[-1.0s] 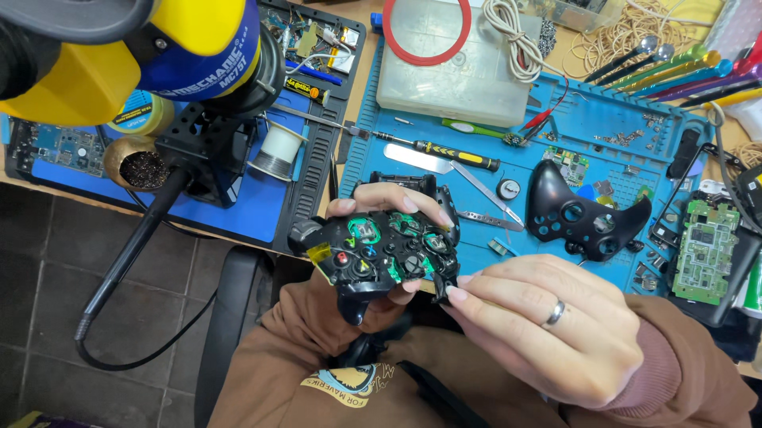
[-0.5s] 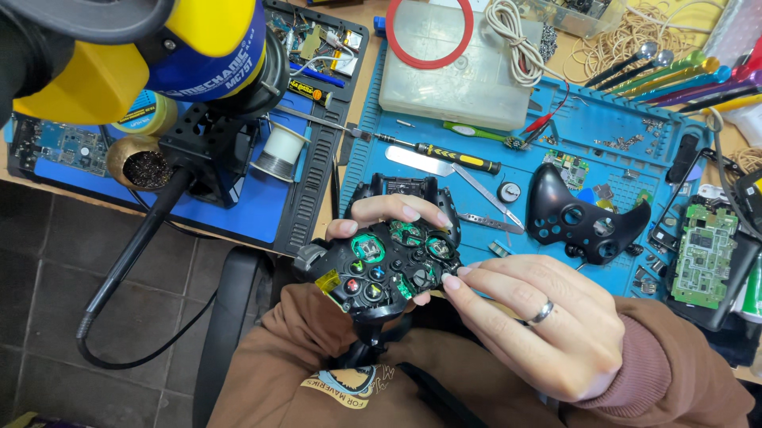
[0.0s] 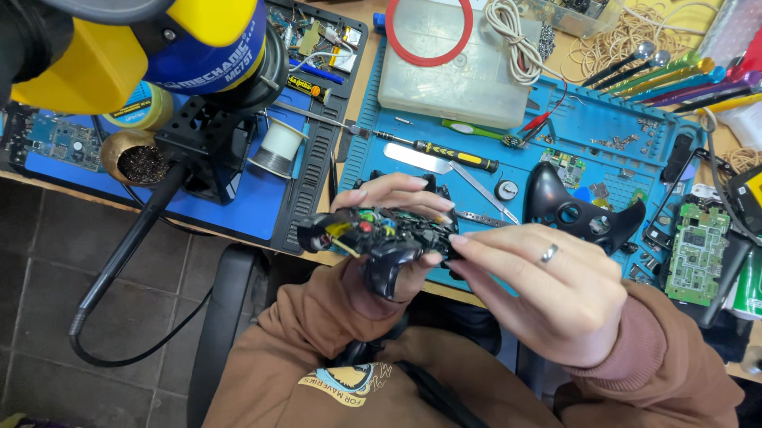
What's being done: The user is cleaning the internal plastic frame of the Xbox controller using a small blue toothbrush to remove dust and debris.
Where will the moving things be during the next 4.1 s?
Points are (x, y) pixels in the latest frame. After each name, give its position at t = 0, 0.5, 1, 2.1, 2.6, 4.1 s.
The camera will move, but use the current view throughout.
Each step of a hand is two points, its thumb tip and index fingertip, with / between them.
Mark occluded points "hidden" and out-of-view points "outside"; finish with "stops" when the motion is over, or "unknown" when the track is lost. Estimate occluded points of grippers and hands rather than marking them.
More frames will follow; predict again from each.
opened Xbox controller with green circuit board: (381, 238) (393, 183) (392, 178) (398, 177) (401, 180) (393, 180)
left hand: (439, 264)/(366, 199) (424, 200)/(348, 156) (421, 192)/(353, 149) (429, 194)/(360, 147) (426, 197)/(364, 157) (431, 190)/(363, 150)
right hand: (457, 267)/(458, 250) (461, 216)/(455, 193) (453, 207)/(450, 186) (456, 209)/(455, 191) (455, 210)/(450, 186) (453, 209)/(452, 193)

